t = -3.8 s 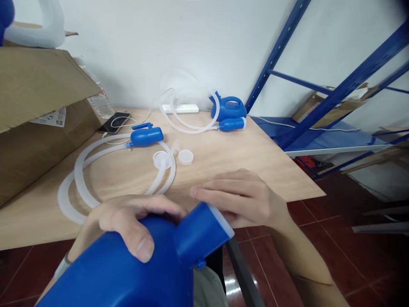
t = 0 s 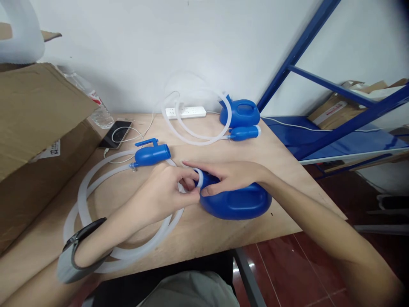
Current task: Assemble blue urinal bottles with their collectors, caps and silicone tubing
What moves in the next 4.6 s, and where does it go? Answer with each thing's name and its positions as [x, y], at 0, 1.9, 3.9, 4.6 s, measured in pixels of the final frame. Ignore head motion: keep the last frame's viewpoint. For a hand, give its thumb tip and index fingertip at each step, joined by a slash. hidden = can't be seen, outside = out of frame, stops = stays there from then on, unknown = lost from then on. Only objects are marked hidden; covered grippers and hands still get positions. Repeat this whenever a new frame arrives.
large blue urinal bottle: [234, 198] [231, 173] [234, 182] [233, 184]
left hand: [193, 190]/[195, 195] [204, 166]/[203, 154] unknown
right hand: [201, 196]/[177, 164] [199, 177]/[197, 164] [196, 172]/[196, 162] [197, 175]/[200, 167]

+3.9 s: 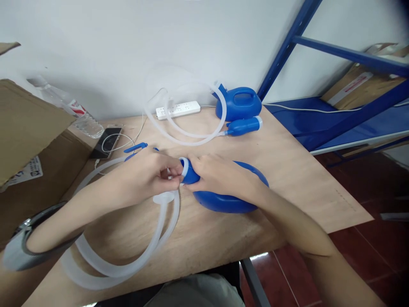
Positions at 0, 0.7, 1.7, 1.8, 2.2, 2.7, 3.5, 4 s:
large blue urinal bottle: [229, 189] [228, 191] [229, 192] [229, 192] [230, 190] [232, 191] [231, 188] [238, 171]
right hand: [185, 181]/[185, 169] [186, 184]/[190, 173] [190, 186]/[188, 175] [191, 187]/[188, 175] [192, 189]/[185, 175] [192, 189]/[189, 175] [194, 185]/[190, 171] [206, 167]/[197, 133]

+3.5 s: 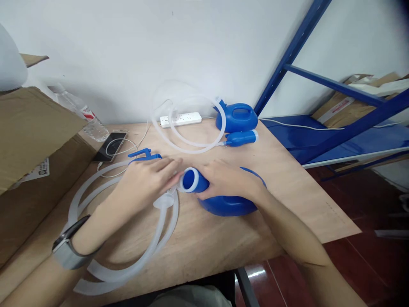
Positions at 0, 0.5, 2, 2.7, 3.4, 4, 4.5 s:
large blue urinal bottle: [229, 195] [236, 179] [236, 173] stops
small blue collector with handle: [146, 158] [145, 163] [120, 166] [116, 174] [111, 159] [131, 146] [134, 146]
white silicone rim ring: hidden [160, 190] [157, 191] [130, 168] [145, 149] [153, 137] [154, 140]
silicone tubing with connector cap: [118, 276] [118, 276] [118, 276] [118, 276] [139, 266] [142, 272] [130, 265]
left hand: [176, 171]/[178, 165] [149, 171]/[146, 153] [132, 174]/[122, 153] [133, 181]/[122, 158] [142, 165]/[128, 135] [149, 155]/[143, 125] [146, 153]/[149, 132]
right hand: [194, 190]/[191, 177] [206, 174]/[199, 142] [156, 200]/[156, 185] [129, 177]/[122, 154] [137, 155]/[130, 130] [139, 144]/[142, 111] [142, 158]/[148, 129]

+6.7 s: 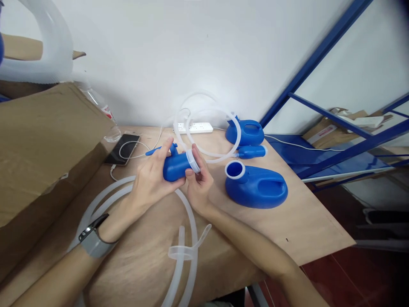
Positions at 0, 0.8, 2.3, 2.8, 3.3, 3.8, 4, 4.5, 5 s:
small blue collector with handle: [177, 165] [181, 168] [185, 171] [185, 172] [186, 173] [187, 173] [189, 178] [191, 186] [189, 185]
translucent round cap with tab: [193, 160] hidden hidden hidden [204, 172] [205, 173] [209, 178] [214, 188] [211, 188]
left hand: [180, 171]/[172, 136] [182, 173]/[183, 151] [187, 176]/[188, 166] [188, 175]/[187, 161] [192, 179]/[190, 156] [191, 178]/[192, 157] [196, 186]/[194, 164] [196, 195]/[199, 171] [193, 195]/[197, 170]
right hand: [186, 166]/[188, 146] [187, 154]/[184, 139] [186, 155]/[179, 146] [183, 156]/[177, 146] [192, 152]/[180, 149] [188, 152]/[186, 151] [189, 156]/[185, 150] [189, 159]/[181, 156] [187, 158]/[178, 154]

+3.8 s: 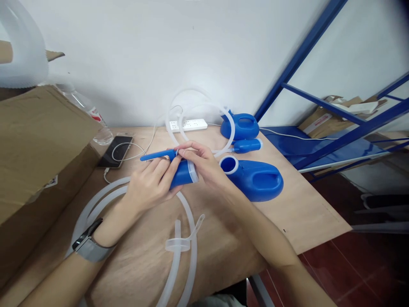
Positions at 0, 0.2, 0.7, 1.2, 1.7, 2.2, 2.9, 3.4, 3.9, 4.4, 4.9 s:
small blue collector with handle: [178, 172] [181, 177] [183, 185] [180, 184] [178, 180] [170, 178] [170, 175] [171, 175] [173, 177] stops
translucent round cap with tab: [193, 171] [197, 176] [201, 186] [198, 186] [197, 182] [176, 193] [177, 191] [176, 190] [175, 192] [177, 195] [174, 197]
silicone tubing with connector cap: [173, 271] [173, 271] [173, 271] [173, 271] [173, 271] [135, 262] stops
left hand: [183, 177]/[182, 156] [189, 184]/[185, 162] [189, 194]/[190, 169] [186, 194]/[187, 168] [186, 189]/[187, 162] [173, 159]/[179, 153] [170, 157]/[175, 148] [170, 161]/[179, 151] [175, 162]/[182, 154] [176, 161]/[183, 155] [176, 159]/[184, 160]
right hand: [177, 150]/[176, 149] [179, 155]/[175, 148] [178, 157]/[171, 156] [175, 157]/[168, 153] [177, 152]/[173, 150] [171, 155]/[167, 152] [174, 157]/[176, 154] [171, 166]/[178, 158] [173, 168]/[181, 161] [172, 166]/[182, 162] [172, 169]/[185, 162]

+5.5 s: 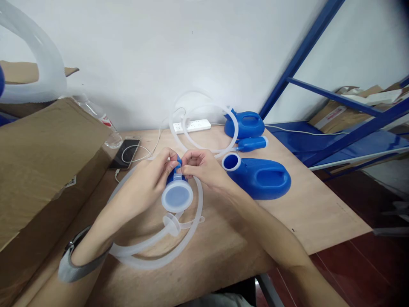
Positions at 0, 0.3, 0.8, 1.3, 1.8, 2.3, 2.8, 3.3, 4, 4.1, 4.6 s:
small blue collector with handle: [175, 181] [174, 185] [176, 181] [176, 181] [174, 183] [172, 180] [171, 180] [175, 182] [177, 172] [178, 169] [169, 167]
translucent round cap with tab: [177, 197] [176, 201] [179, 196] [177, 194] [177, 197] [173, 193] [176, 192] [180, 197] [188, 181] [193, 176] [180, 167]
silicone tubing with connector cap: [143, 253] [143, 253] [143, 253] [152, 239] [155, 255] [160, 255] [160, 255] [160, 255] [151, 268] [147, 273] [132, 288]
left hand: [177, 161]/[175, 167] [177, 164]/[176, 172] [179, 163]/[177, 169] [179, 163]/[178, 172] [179, 164]/[176, 174] [186, 161]/[176, 169] [181, 157]/[175, 165] [183, 159]/[176, 167] [179, 154]/[180, 151] [184, 165]/[183, 145] [182, 180]/[178, 148]
right hand: [172, 173]/[183, 167] [169, 180]/[183, 174] [177, 177]/[176, 161] [176, 173]/[180, 165] [172, 178]/[174, 170] [169, 178]/[171, 169] [174, 169]/[167, 167] [181, 167]/[177, 174] [180, 154]/[175, 151] [182, 149]/[178, 146] [176, 236]/[175, 199]

